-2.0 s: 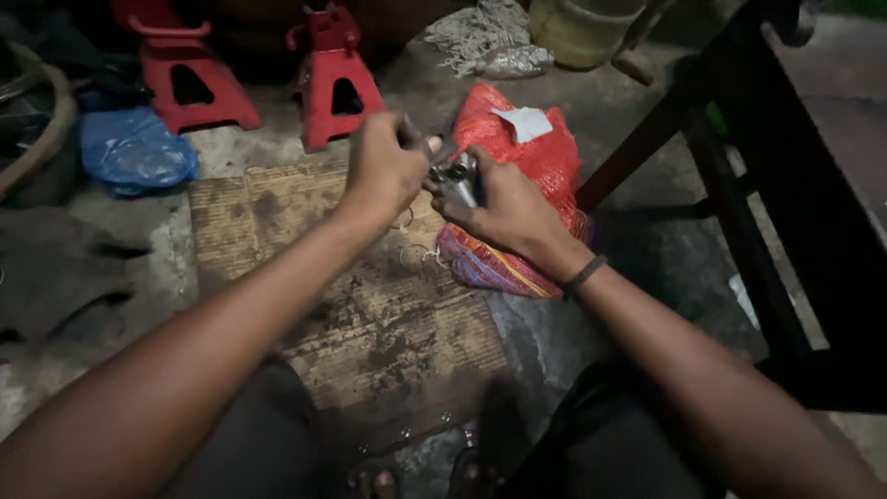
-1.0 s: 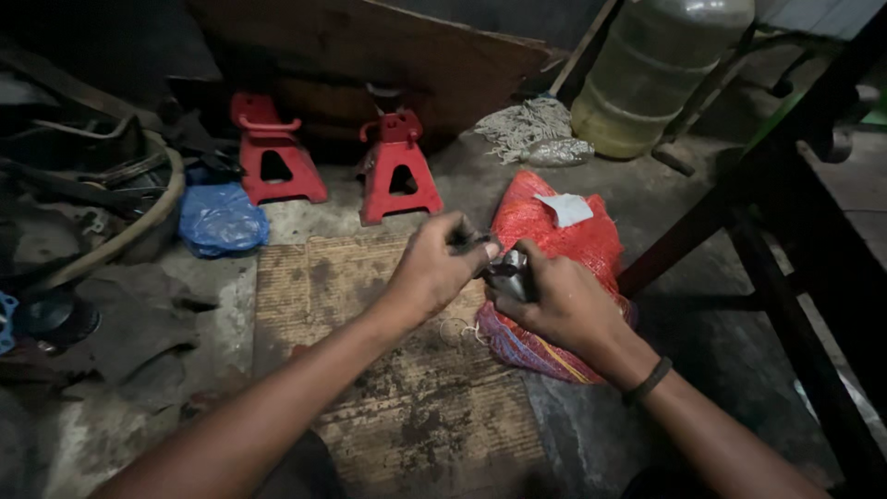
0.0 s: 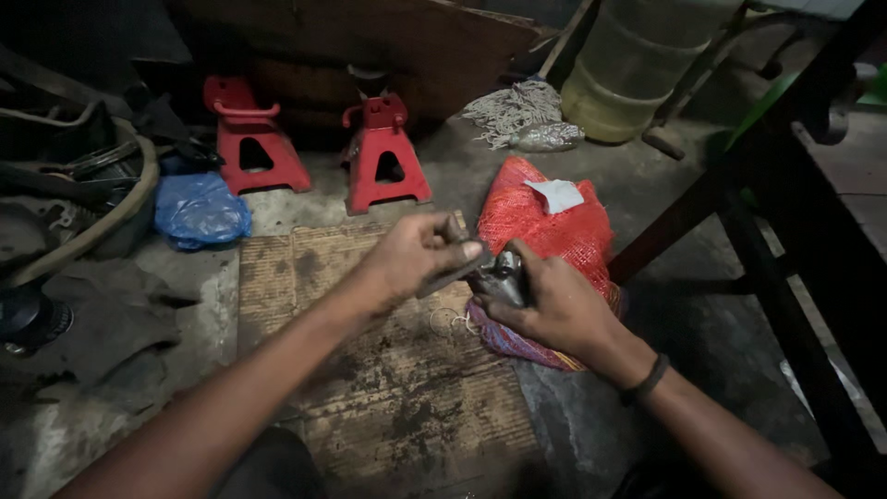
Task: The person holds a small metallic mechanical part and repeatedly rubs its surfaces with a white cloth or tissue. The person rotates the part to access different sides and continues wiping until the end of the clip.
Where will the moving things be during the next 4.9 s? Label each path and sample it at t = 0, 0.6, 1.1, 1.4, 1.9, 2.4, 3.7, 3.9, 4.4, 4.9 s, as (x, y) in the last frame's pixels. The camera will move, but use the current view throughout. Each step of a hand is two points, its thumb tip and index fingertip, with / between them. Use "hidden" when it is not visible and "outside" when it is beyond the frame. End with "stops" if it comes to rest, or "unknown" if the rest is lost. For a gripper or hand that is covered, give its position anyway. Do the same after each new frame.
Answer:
dark piece of sandpaper: (457, 266) (471, 251) (459, 243) (462, 259) (466, 262) (448, 248) (437, 268) (464, 261) (468, 257) (440, 242)
left hand: (473, 248)/(457, 254) (485, 247)/(469, 244) (474, 247)/(467, 245) (473, 255)/(475, 250) (469, 266)/(474, 259) (466, 251)/(471, 251) (452, 236)/(461, 252) (481, 234)/(483, 257) (491, 252)/(486, 260) (447, 210)/(456, 236)
right hand: (486, 312)/(506, 262) (487, 318)/(499, 263) (490, 307)/(511, 261) (499, 305)/(518, 252) (495, 301)/(515, 254) (497, 308)/(513, 255) (490, 314)/(512, 270) (492, 318)/(507, 257) (489, 326)/(496, 270) (489, 323)/(509, 286)

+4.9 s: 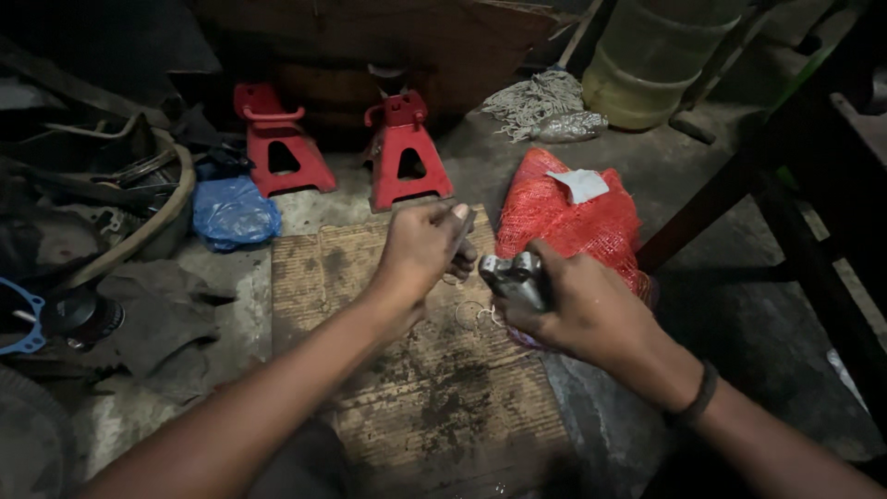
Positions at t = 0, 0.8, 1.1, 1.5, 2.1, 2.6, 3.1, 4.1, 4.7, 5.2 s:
metal fork tube part: (518, 281) (515, 288) (512, 291) (524, 283) (514, 287) (507, 291) (565, 244) (527, 279) (532, 277) (527, 285)
dark piece of sandpaper: (460, 236) (497, 253) (476, 233) (466, 253) (487, 251) (482, 243) (429, 244) (498, 240) (469, 230) (501, 226)
left hand: (467, 204)/(476, 230) (517, 235)/(514, 248) (487, 212)/(486, 240) (485, 224)/(483, 245) (491, 249)/(480, 240) (490, 247)/(481, 243) (439, 265)/(434, 245) (504, 246)/(492, 234) (475, 211)/(463, 214) (510, 230)/(508, 214)
right hand: (510, 316)/(530, 279) (507, 322)/(519, 274) (506, 328)/(519, 276) (511, 315)/(527, 268) (510, 313)/(528, 283) (500, 317)/(514, 284) (548, 260)/(575, 242) (515, 298)/(540, 285) (522, 302)/(550, 285) (523, 309)/(549, 290)

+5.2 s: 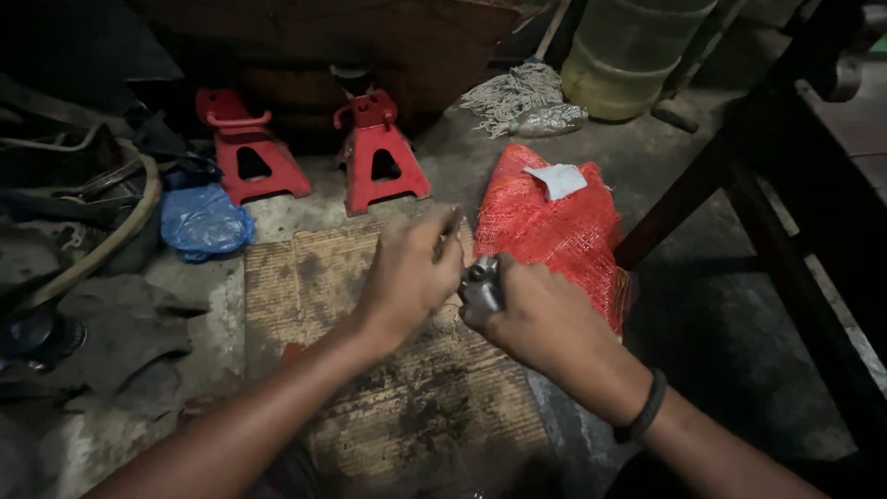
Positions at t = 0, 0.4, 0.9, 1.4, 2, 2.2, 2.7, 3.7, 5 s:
metal fork tube part: (481, 290) (474, 297) (481, 288) (493, 269) (478, 285) (474, 286) (475, 300) (492, 292) (496, 288)
dark piece of sandpaper: (452, 231) (451, 235) (457, 244) (409, 237) (437, 244) (435, 248) (441, 251) (414, 220) (435, 264)
left hand: (460, 235)/(459, 219) (446, 255)/(451, 232) (459, 260)/(459, 237) (419, 230)/(409, 228) (446, 250)/(444, 248) (444, 256)/(443, 249) (447, 254)/(448, 233) (417, 203)/(407, 208) (434, 263)/(439, 255)
right hand: (476, 314)/(504, 294) (467, 330)/(495, 312) (481, 308)/(501, 286) (481, 296)/(516, 262) (460, 311)/(490, 269) (463, 305)/(484, 272) (468, 324)/(482, 286) (486, 325)/(509, 286) (490, 321)/(504, 279)

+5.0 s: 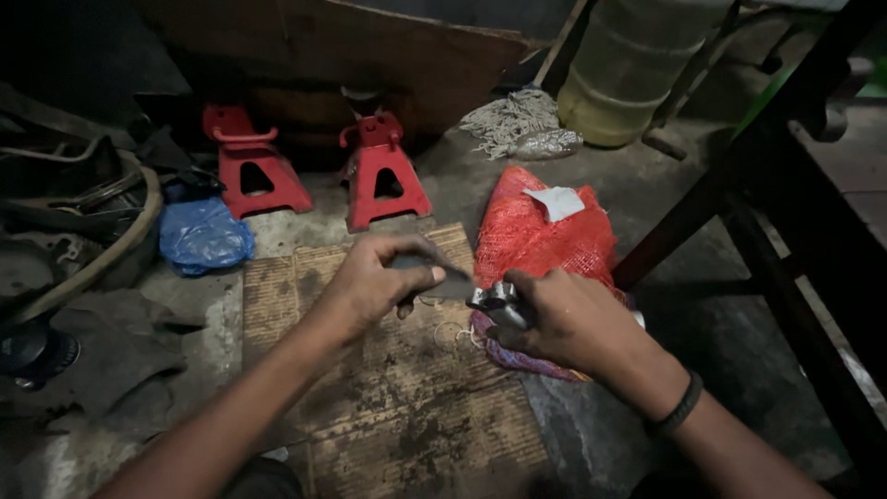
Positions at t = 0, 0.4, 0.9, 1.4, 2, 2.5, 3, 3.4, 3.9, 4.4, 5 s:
metal fork tube part: (503, 306) (502, 314) (501, 311) (498, 307) (522, 291) (504, 299) (488, 312) (508, 286) (502, 290) (496, 302) (528, 284)
dark piece of sandpaper: (443, 281) (454, 296) (453, 307) (459, 289) (409, 253) (455, 279) (453, 272) (441, 269) (455, 273) (458, 274) (448, 251)
left hand: (443, 281)/(447, 272) (459, 289)/(459, 270) (469, 304)/(471, 275) (469, 290)/(479, 270) (417, 263)/(419, 222) (471, 286)/(457, 281) (470, 281)/(454, 280) (452, 278)/(442, 278) (469, 277)/(453, 279) (471, 284)/(452, 277) (470, 263)/(458, 258)
right hand: (497, 339)/(511, 297) (495, 344)/(502, 292) (499, 340)/(507, 291) (492, 338)/(512, 302) (513, 318)/(538, 291) (495, 328)/(519, 298) (482, 335)/(502, 310) (506, 308)/(530, 286) (494, 317)/(518, 281) (483, 329)/(509, 293) (520, 313)/(544, 283)

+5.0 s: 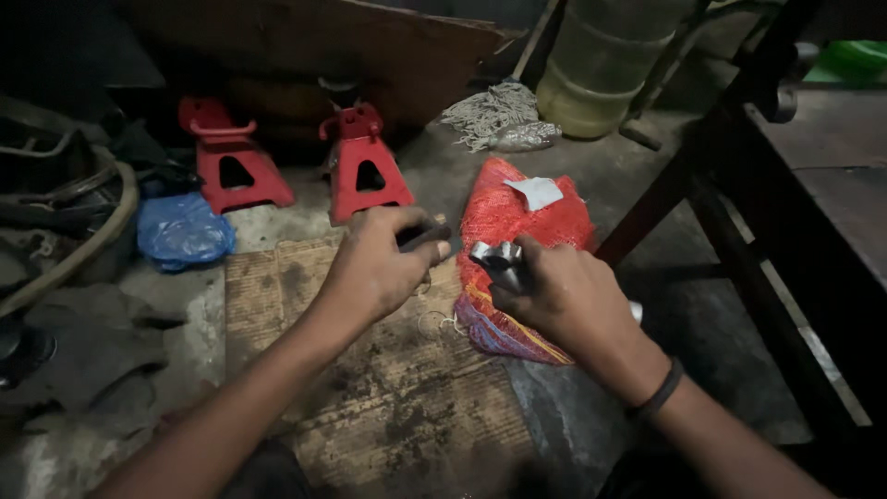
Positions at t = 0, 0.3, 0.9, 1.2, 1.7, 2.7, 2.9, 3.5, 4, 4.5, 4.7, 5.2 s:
metal fork tube part: (504, 266) (493, 284) (486, 291) (499, 274) (502, 283) (492, 300) (490, 299) (495, 296) (490, 299) (489, 299) (487, 300) (486, 291)
dark piece of sandpaper: (424, 237) (446, 255) (454, 252) (426, 249) (457, 257) (452, 265) (443, 271) (428, 253) (440, 273) (426, 252) (431, 256) (455, 282)
left hand: (446, 247)/(435, 243) (464, 263)/(452, 254) (459, 259)/(440, 259) (444, 249)/(431, 256) (469, 274)/(449, 264) (470, 282)/(449, 272) (458, 287)/(433, 275) (444, 272)/(439, 250) (461, 286)/(452, 275) (443, 262)/(435, 251) (450, 274)/(442, 264) (458, 289)/(452, 270)
right hand: (497, 295)/(520, 265) (490, 311)/(511, 280) (481, 317)/(504, 284) (495, 299)/(516, 271) (492, 307)/(514, 282) (485, 333)/(493, 288) (486, 329)/(496, 292) (490, 327)/(494, 271) (486, 327)/(498, 288) (487, 326)/(501, 291) (487, 331)/(499, 284) (477, 314)/(496, 285)

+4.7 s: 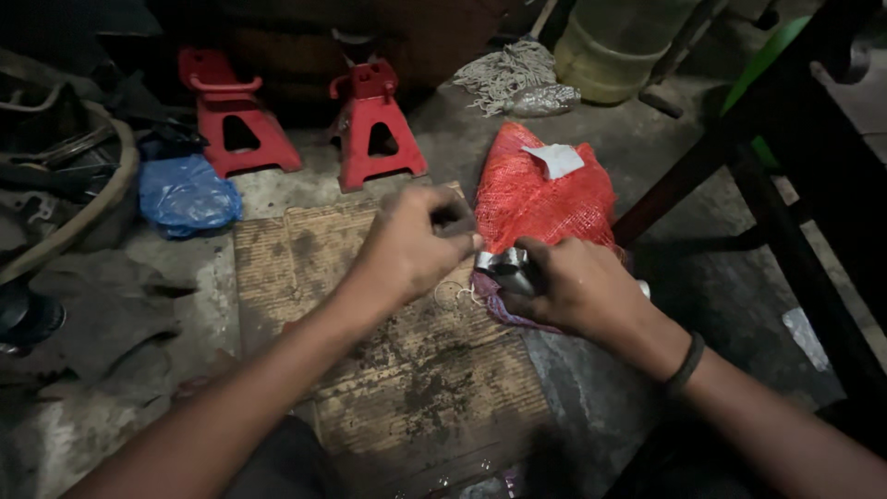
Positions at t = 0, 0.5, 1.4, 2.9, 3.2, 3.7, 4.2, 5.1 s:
metal fork tube part: (510, 270) (510, 261) (518, 235) (526, 240) (525, 241) (522, 243) (521, 247) (516, 250)
dark piece of sandpaper: (453, 222) (479, 251) (476, 222) (479, 206) (485, 207) stops
left hand: (474, 242)/(465, 231) (482, 258)/(476, 238) (483, 230)/(475, 214) (502, 209)/(480, 209) (502, 207)/(482, 208) (498, 220)/(483, 220) stops
right hand: (510, 303)/(522, 254) (500, 284)/(521, 255) (509, 261)/(539, 227) (513, 268)/(541, 231) (515, 266)/(545, 234) (519, 267)/(545, 234) (513, 270)/(543, 240) (511, 273)/(534, 244)

